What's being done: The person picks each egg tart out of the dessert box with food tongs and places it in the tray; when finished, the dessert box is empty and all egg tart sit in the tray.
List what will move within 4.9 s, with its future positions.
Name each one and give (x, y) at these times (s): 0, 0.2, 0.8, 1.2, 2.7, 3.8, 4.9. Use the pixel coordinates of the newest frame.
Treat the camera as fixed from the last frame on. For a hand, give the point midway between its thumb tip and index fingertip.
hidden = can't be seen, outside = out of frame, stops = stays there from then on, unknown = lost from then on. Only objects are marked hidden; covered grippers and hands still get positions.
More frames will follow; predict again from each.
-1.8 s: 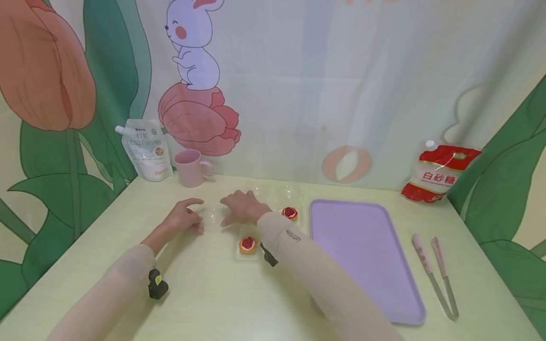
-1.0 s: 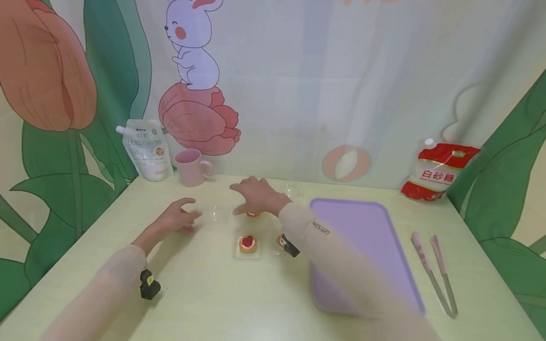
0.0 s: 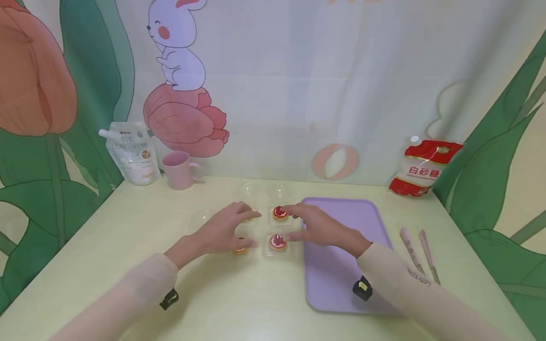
left hand: (259, 225) (270, 234) (274, 237) (274, 239) (276, 237) stops
right hand: (282, 220) (284, 229) (284, 236) (284, 237) (281, 239) stops

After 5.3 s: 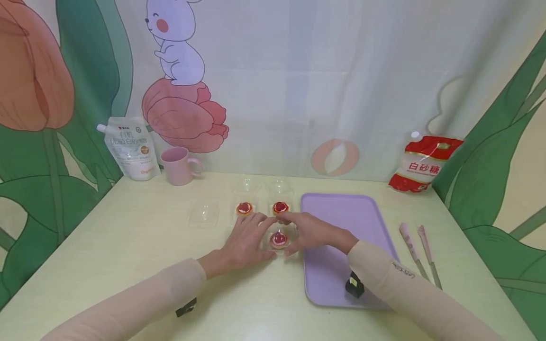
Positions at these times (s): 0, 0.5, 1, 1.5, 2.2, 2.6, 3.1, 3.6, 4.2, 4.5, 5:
clear plastic dome lid: (279, 235) (281, 223) (275, 206) (259, 202) (230, 201) (205, 215) (194, 236) stops
left hand: (277, 231) (274, 219) (270, 195) (259, 189) (226, 192) (202, 206) (190, 225) (188, 230) (187, 228) (182, 229) (182, 213)
right hand: (278, 230) (280, 218) (281, 200) (269, 195) (243, 198) (220, 212) (212, 230) (209, 238) (210, 234) (215, 226) (271, 201)

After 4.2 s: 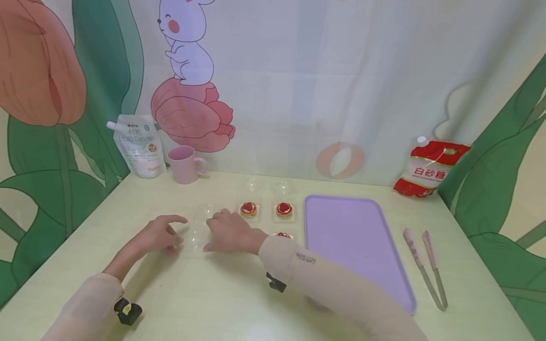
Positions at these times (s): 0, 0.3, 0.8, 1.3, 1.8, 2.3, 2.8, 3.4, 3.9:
left hand: (191, 226) (187, 227) (187, 211) (231, 199) (249, 202) stops
right hand: (214, 233) (219, 225) (275, 201) (356, 212) (408, 238) (412, 247) unknown

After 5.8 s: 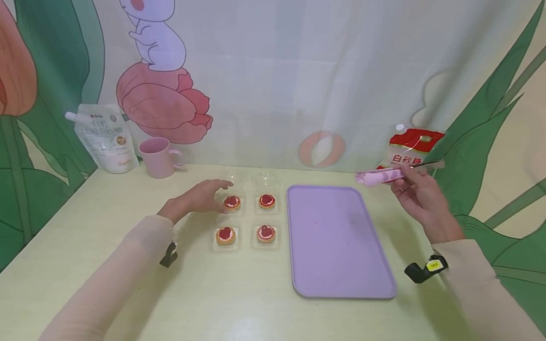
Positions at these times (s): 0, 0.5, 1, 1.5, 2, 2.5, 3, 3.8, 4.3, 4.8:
pink-tipped metal tongs: (400, 172) (375, 170) (354, 167) (330, 170) (288, 171) (262, 177) (256, 181) stops
right hand: (391, 165) (364, 164) (345, 159) (315, 166) (276, 173) (252, 179) (247, 184) stops

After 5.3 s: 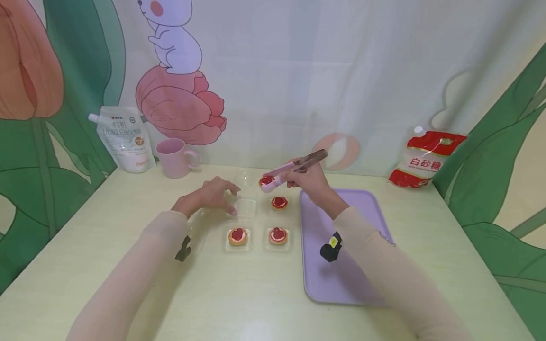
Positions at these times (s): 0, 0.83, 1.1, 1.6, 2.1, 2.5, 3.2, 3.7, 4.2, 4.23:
pink-tipped metal tongs: (294, 168) (358, 188) (354, 192) (355, 193) (357, 190) (359, 183) (330, 177) (308, 182) (303, 186) (303, 187)
egg tart with red topping: (267, 182) (327, 199) (326, 203) stops
left hand: (241, 199) (242, 199) (242, 200) (242, 200) (242, 199) (242, 198) (261, 193) (275, 197) stops
right hand: (283, 171) (340, 188) (339, 193) (338, 194) (340, 190) (339, 182) (313, 179) (296, 183) (294, 188) (293, 188)

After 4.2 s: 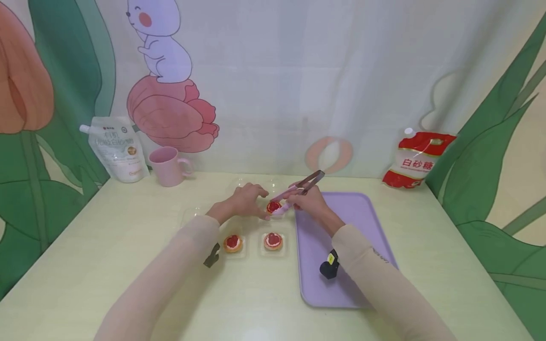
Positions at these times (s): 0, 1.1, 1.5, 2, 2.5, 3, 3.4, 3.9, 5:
pink-tipped metal tongs: (297, 190) (294, 192) (295, 192) (305, 185) (339, 179) (373, 185) (369, 191) (366, 193) (375, 189)
egg tart with red topping: (274, 207) (273, 209) (273, 207) (282, 199) (309, 193) (340, 196) (340, 204) (338, 208) (340, 209)
right hand: (288, 192) (286, 193) (285, 194) (293, 187) (322, 181) (352, 185) (350, 192) (348, 193) (358, 189)

